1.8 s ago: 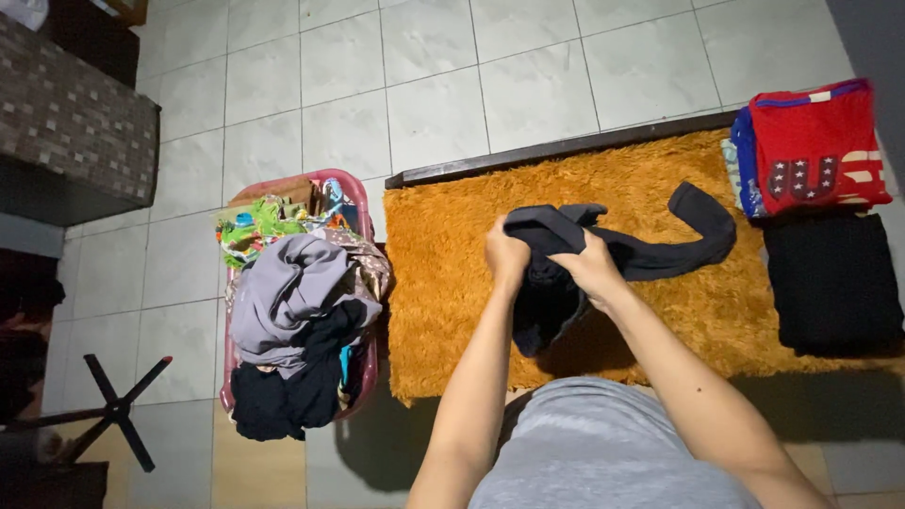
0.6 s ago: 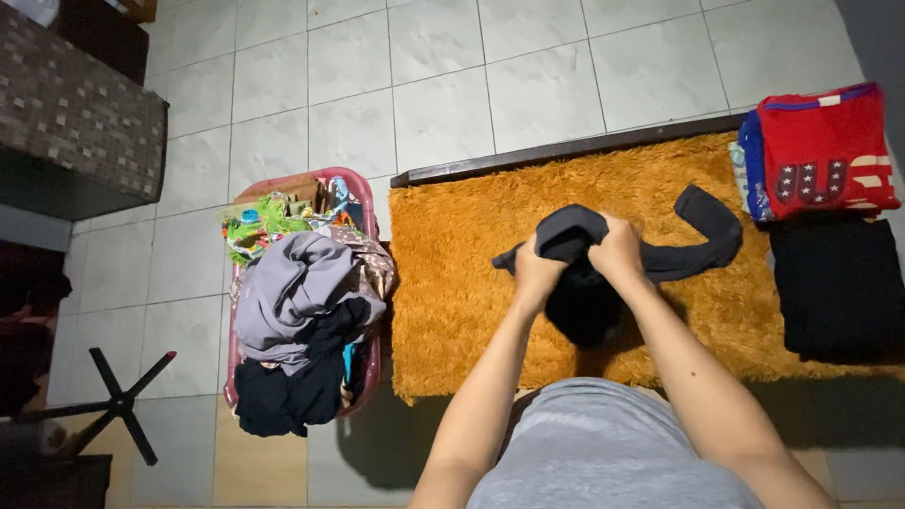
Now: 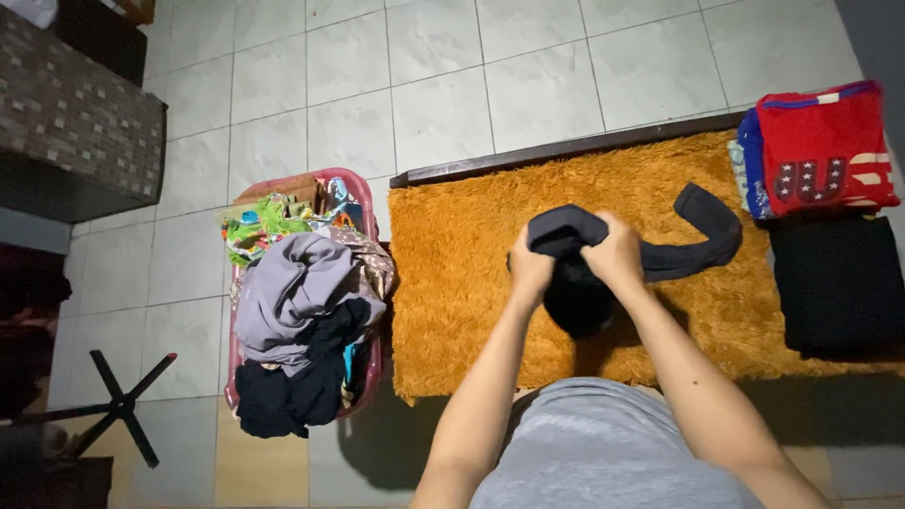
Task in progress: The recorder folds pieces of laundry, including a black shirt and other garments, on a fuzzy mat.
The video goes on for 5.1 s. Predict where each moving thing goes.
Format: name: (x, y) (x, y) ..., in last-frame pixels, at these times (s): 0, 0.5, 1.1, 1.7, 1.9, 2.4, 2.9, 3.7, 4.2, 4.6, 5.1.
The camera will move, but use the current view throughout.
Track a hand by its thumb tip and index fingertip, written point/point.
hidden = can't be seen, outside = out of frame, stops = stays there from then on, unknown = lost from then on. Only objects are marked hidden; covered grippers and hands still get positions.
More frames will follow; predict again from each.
black leggings: (574, 271) (556, 261) (562, 265) (572, 268) (557, 268) (573, 273) (580, 262) (603, 259) (612, 262) (578, 261) (581, 263)
left hand: (560, 237)/(549, 219) (518, 239)/(520, 216) (535, 233)/(527, 221) (555, 248)/(545, 223) (533, 238)/(530, 217) (556, 242)/(552, 214) (555, 236)/(548, 233) (330, 187)/(335, 182) (244, 249)/(244, 245) (516, 224)/(514, 222) (566, 222)/(578, 198)
right hand: (579, 250)/(586, 222) (560, 266)/(552, 246) (576, 245)/(580, 217) (581, 233)/(579, 212) (567, 256)/(570, 225) (591, 250)/(563, 249) (588, 237)/(565, 240) (668, 227)/(644, 230) (764, 222)/(737, 222) (613, 195)/(605, 212) (579, 213)/(575, 217)

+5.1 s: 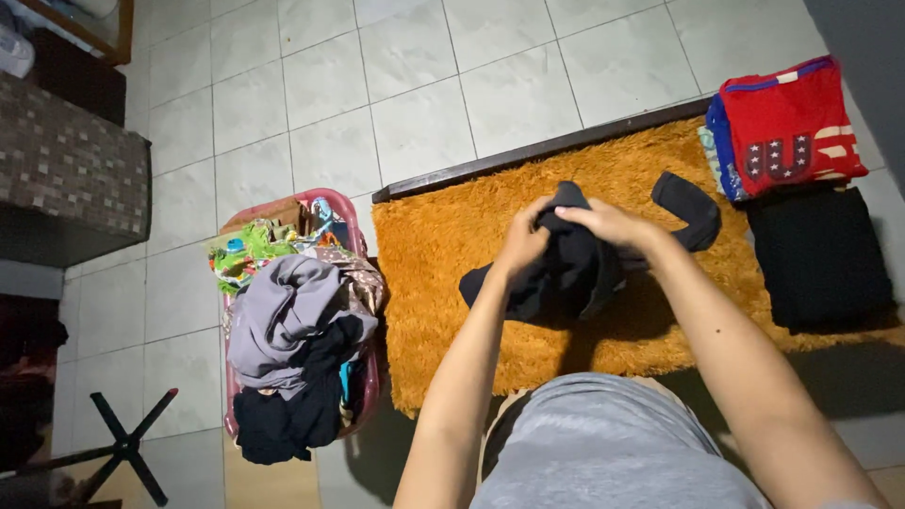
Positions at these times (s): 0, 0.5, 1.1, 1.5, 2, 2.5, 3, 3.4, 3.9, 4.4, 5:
black leggings: (568, 262) (552, 240) (574, 262) (548, 253) (537, 262) (547, 264) (548, 272) (564, 270) (559, 266) (540, 272) (540, 273)
left hand: (550, 223)/(559, 198) (482, 201)/(494, 195) (551, 246)/(526, 200) (532, 223)/(535, 210) (510, 223)/(506, 210) (516, 237)/(522, 223) (515, 246)/(511, 225) (547, 253)/(546, 243) (541, 244)/(542, 231) (510, 244)/(507, 222) (517, 237)/(520, 226)
right hand: (561, 213)/(559, 217) (636, 220)/(627, 201) (563, 193)/(564, 187) (586, 231)/(583, 210) (559, 242)/(564, 209) (551, 238)/(547, 219) (555, 243)/(548, 230) (591, 224)/(587, 199) (576, 235)/(573, 211) (546, 255)/(546, 231) (543, 260)/(541, 241)

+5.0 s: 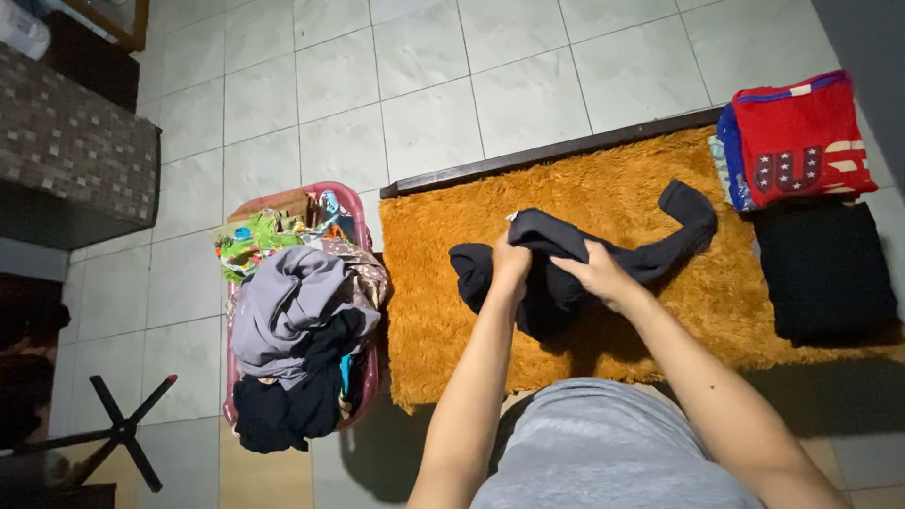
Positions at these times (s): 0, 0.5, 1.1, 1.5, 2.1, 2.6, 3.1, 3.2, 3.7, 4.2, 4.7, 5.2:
black leggings: (549, 276) (553, 273) (565, 277) (569, 273) (551, 276) (547, 278) (559, 276) (536, 280) (561, 275) (564, 273) (533, 276) (531, 275)
left hand: (527, 239)/(530, 228) (521, 248)/(520, 234) (547, 254)/(535, 242) (551, 251)/(555, 239) (524, 249)/(527, 232) (519, 238)/(516, 224) (531, 247)/(525, 237) (505, 240)/(503, 224) (554, 258)/(541, 239) (544, 250)/(539, 232) (506, 240)/(490, 215) (516, 234)/(495, 214)
right hand: (552, 262)/(551, 243) (570, 257)/(572, 219) (586, 246)/(582, 221) (588, 247)/(584, 218) (562, 262)/(564, 232) (548, 261)/(551, 234) (574, 249)/(573, 219) (541, 268)/(545, 235) (576, 239)/(569, 219) (577, 240)/(576, 213) (534, 261)/(531, 239) (536, 255)/(539, 229)

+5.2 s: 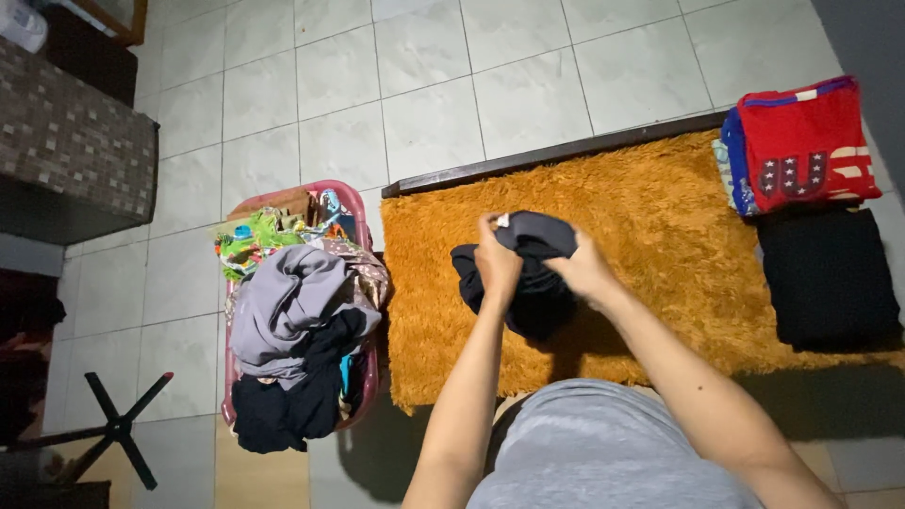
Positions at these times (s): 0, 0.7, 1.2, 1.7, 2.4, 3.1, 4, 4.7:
black leggings: (536, 276) (539, 279) (561, 277) (559, 279) (555, 276) (542, 280) (550, 277) (558, 272)
left hand: (522, 234)/(501, 214) (507, 245)/(499, 217) (557, 258)/(539, 227) (538, 249)/(528, 228) (538, 240)/(529, 221) (523, 250)/(494, 218) (542, 248)/(516, 213) (542, 252)/(543, 219)
right hand: (542, 256)/(545, 230) (542, 263)/(538, 240) (573, 241)/(574, 217) (572, 254)/(567, 228) (565, 252)/(566, 229) (551, 266)/(553, 227) (568, 252)/(570, 225) (582, 252)/(551, 248)

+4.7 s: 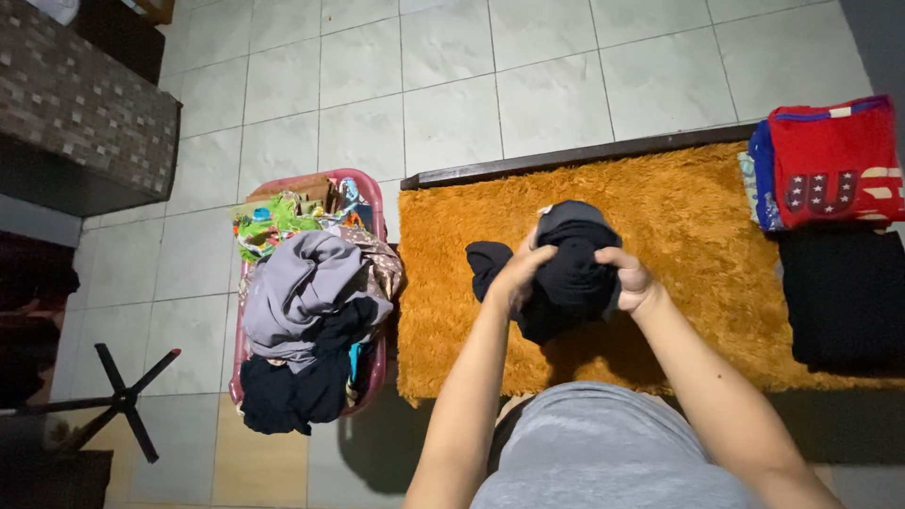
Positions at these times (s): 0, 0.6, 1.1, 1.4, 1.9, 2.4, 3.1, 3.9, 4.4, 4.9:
black leggings: (570, 273) (583, 267) (582, 262) (609, 262) (587, 264) (570, 276) (570, 283) (569, 280) (571, 285) (573, 272)
left hand: (555, 252)/(558, 219) (566, 234)/(560, 232) (514, 213)/(519, 209) (428, 206)/(435, 208) (307, 263)/(314, 263) (511, 213)/(519, 214) (575, 230)/(568, 206) (555, 223)/(553, 220) (539, 214)/(543, 206) (537, 188)/(542, 186)
right hand: (595, 254)/(565, 248) (607, 246)/(578, 238) (607, 232)/(591, 227) (676, 209)/(662, 208) (693, 194)/(696, 194) (592, 214)/(621, 195) (584, 217)/(589, 214) (588, 200)/(582, 204) (571, 231)/(567, 210) (581, 171)/(582, 172)

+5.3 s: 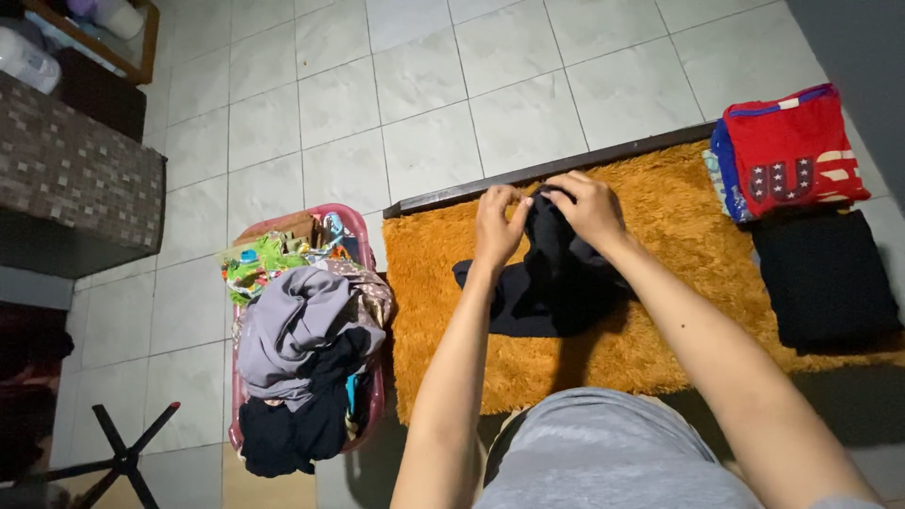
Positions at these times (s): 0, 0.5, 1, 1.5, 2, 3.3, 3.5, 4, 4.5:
left hand: (528, 200)/(520, 199) (510, 210)/(510, 202) (523, 204)/(526, 200) (529, 225)/(534, 220) (527, 205)/(537, 194) (527, 203)/(517, 199) (559, 185)/(559, 166) (536, 325)/(515, 288) (526, 301)/(525, 291)
right hand: (547, 192)/(550, 182) (547, 199)/(554, 198) (561, 206)/(561, 191) (558, 214)/(557, 204) (567, 197)/(567, 188) (571, 188)/(568, 175) (571, 196)/(562, 158) (627, 272)/(626, 262) (580, 247)/(587, 245)

